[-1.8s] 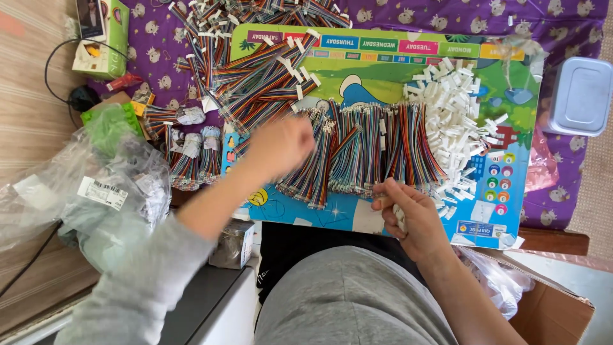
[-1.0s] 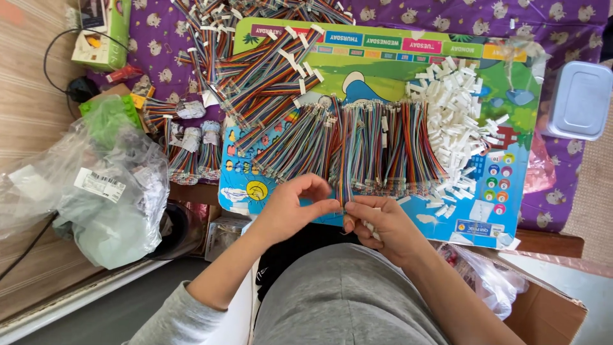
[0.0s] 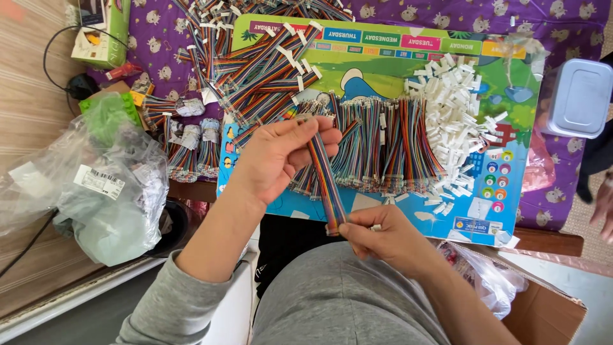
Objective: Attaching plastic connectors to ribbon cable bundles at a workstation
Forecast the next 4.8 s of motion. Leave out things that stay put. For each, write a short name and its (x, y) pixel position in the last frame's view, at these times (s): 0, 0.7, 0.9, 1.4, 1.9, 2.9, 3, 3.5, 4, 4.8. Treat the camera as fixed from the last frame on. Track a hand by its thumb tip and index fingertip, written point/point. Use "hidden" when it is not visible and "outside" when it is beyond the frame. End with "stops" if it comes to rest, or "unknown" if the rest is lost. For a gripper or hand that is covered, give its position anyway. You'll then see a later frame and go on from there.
rainbow ribbon cable: (323, 177) (322, 229) (322, 227) (310, 228) (310, 230) (302, 231) (303, 230) (297, 220) (290, 220) (291, 230)
handful of white plastic connectors: (376, 227) (388, 220) (391, 218) (385, 210) (380, 203) (388, 217) (386, 217) (394, 216) (392, 217) (386, 207)
left hand: (314, 123)/(329, 124) (360, 198)/(361, 205) (356, 196)/(361, 200) (356, 200)/(354, 205) (351, 211)/(355, 218) (353, 224)/(351, 230) (354, 226)/(352, 233) (344, 219)/(345, 225) (337, 220)/(339, 228) (340, 218)/(338, 228)
right hand: (338, 227)/(339, 244) (366, 174)/(356, 186) (373, 172)/(358, 189) (367, 174)/(350, 184) (380, 195)/(365, 179) (358, 210)/(354, 207) (358, 212)/(354, 207) (365, 212)/(358, 203) (357, 216)/(353, 204) (350, 209)/(350, 204)

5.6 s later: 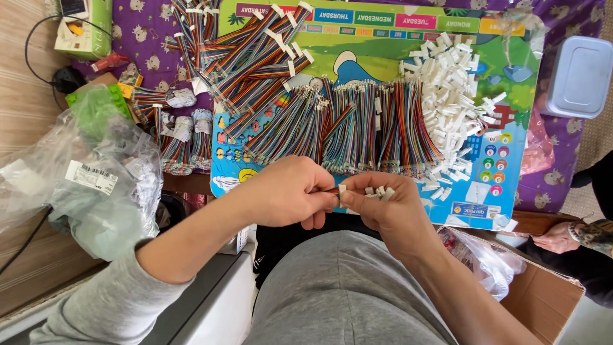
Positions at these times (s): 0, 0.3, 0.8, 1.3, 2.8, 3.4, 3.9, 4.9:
rainbow ribbon cable: (321, 195) (319, 202) (254, 96) (258, 98) hidden hidden hidden hidden
rainbow ribbon cable: hidden hidden hidden (316, 147) (313, 185) (323, 214) (319, 217) (309, 223)
handful of white plastic connectors: (379, 193) (382, 191) (391, 186) (359, 206) (384, 199) (395, 183) (390, 190) (394, 204)
white plastic connector: (342, 195) (343, 192) (297, 83) hidden hidden hidden hidden hidden
left hand: (337, 202)/(333, 218) (330, 194)/(330, 214) (282, 76)/(287, 87) (322, 190)/(313, 207) (332, 138)/(338, 137) (355, 184)/(359, 185) (352, 187)/(353, 190) (348, 205)/(354, 209)
right hand: (341, 198)/(343, 191) (343, 193)/(346, 186) (368, 160)/(364, 175) (338, 189)/(335, 194) (344, 194)/(339, 205) (366, 154)/(358, 173) (353, 159)/(348, 177) (355, 199)/(350, 188)

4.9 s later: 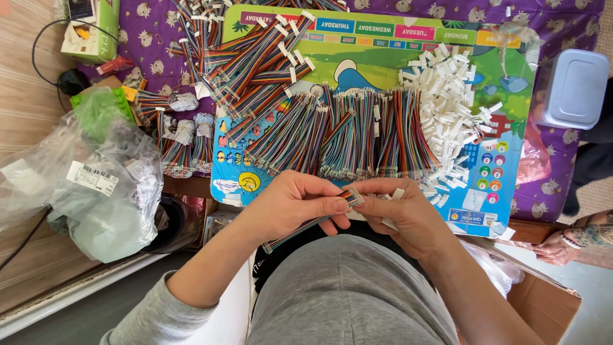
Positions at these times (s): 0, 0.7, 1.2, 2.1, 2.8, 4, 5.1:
rainbow ribbon cable: (308, 224) (296, 220) (292, 219) (285, 219) (283, 221) (320, 192) (237, 57)
handful of white plastic connectors: (392, 207) (401, 208) (400, 210) (393, 212) (384, 198) (379, 194) (361, 214)
white plastic connector: (356, 196) (358, 205) (355, 206) (348, 208) (344, 203) (348, 192) (272, 55)
left hand: (346, 207)/(352, 211) (338, 218)/(339, 221) (338, 217)/(339, 221) (333, 217)/(337, 220) (331, 215)/(334, 221) (338, 199)/(328, 217) (318, 179)/(308, 183)
right hand: (354, 202)/(349, 191) (365, 208)/(356, 197) (364, 211)/(355, 196) (357, 212)/(350, 198) (349, 206)/(349, 198) (347, 192)/(352, 189) (339, 182)/(331, 186)

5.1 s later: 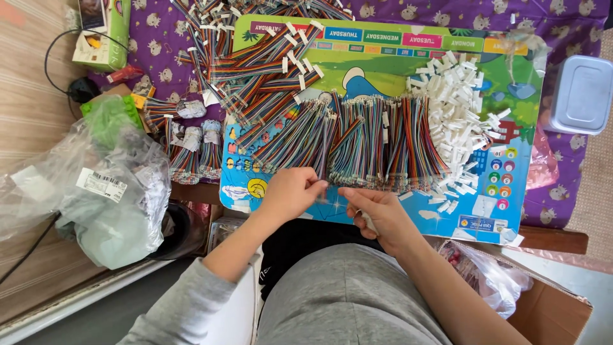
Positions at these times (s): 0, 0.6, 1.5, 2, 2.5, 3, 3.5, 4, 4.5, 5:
rainbow ribbon cable: (323, 149) (340, 147) (319, 192) (328, 220) (330, 224) (309, 225) (314, 233) (302, 231) (297, 230) (296, 232)
handful of white plastic connectors: (370, 221) (376, 224) (387, 210) (405, 186) (405, 189) (387, 202) (390, 209) (396, 215) (397, 217) (392, 214)
white plastic connector: hidden hidden hidden hidden hidden hidden (356, 205) (362, 217) (358, 220) (355, 223)
left hand: (326, 186)/(316, 190) (350, 180)/(339, 184) (341, 147)/(348, 150) (362, 190)/(362, 193) (367, 196)/(368, 201) (349, 201)/(353, 205) (361, 225)/(363, 229) (349, 228)/(349, 234) (347, 231)/(346, 236) (342, 233)/(344, 237)
right hand: (347, 190)/(340, 194) (360, 199)/(349, 202) (358, 218)/(347, 208) (369, 169)/(359, 175) (363, 172)/(356, 175) (379, 191)/(367, 179) (364, 210)/(354, 202) (368, 216)/(362, 210) (364, 220)/(359, 210) (359, 225)/(352, 212)

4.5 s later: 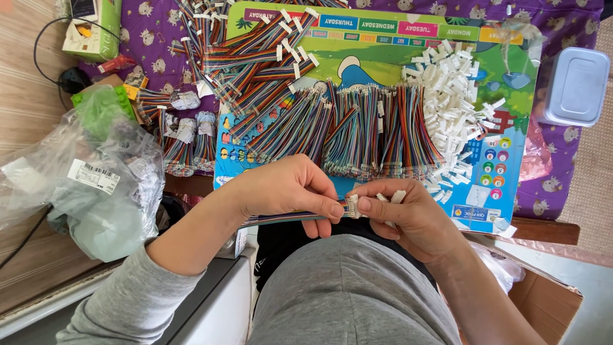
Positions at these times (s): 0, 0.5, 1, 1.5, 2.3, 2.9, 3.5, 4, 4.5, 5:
rainbow ribbon cable: (292, 217) (290, 219) (291, 217) (325, 202) (330, 190) (335, 180) (265, 69) (259, 62) stops
rainbow ribbon cable: hidden hidden hidden hidden hidden hidden hidden (316, 139) (333, 139) (345, 127)
handful of white plastic connectors: (392, 203) (387, 200) (377, 196) (372, 201) (375, 190) (385, 183) (395, 187) (372, 206) (363, 204) hidden
white plastic connector: (352, 205) (349, 208) (345, 197) (344, 201) (349, 189) (363, 180) (308, 50) (302, 48) stops
left hand: (341, 216)/(341, 221) (337, 218)/(339, 223) (335, 210)/(334, 217) (328, 210)/(325, 228) (334, 193)/(334, 213) (341, 182)/(331, 191) (298, 71)/(298, 47) (316, 173)/(300, 160) (330, 172)/(328, 173) (350, 171)/(351, 168)
right hand: (359, 206)/(354, 197) (354, 211)/(348, 198) (347, 202)/(348, 195) (344, 208)/(344, 200) (346, 196)/(348, 190) (356, 188)/(359, 182) (398, 149)/(374, 169) (353, 173)/(342, 178) (341, 174)/(330, 184) (349, 191)/(339, 193)

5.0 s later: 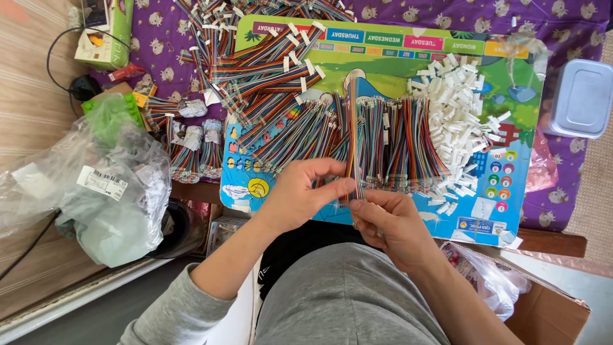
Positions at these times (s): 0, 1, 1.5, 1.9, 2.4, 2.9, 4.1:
rainbow ribbon cable: (352, 142) (330, 170) (326, 217) (326, 221) (316, 228) (313, 233) (308, 227)
handful of white plastic connectors: hidden hidden hidden hidden (386, 206) (381, 216) (395, 231)
left hand: (357, 186)/(358, 182) (322, 122)/(336, 117) (364, 186)/(366, 188) (365, 188)/(366, 190) (358, 212)/(361, 215) (356, 216)/(359, 221) (357, 224)/(356, 232)
right hand: (355, 204)/(346, 206) (350, 228)/(353, 245) (370, 156)/(362, 179) (372, 159)/(366, 185) (371, 191)/(350, 160) (362, 190)/(351, 185) (368, 214)/(360, 205)

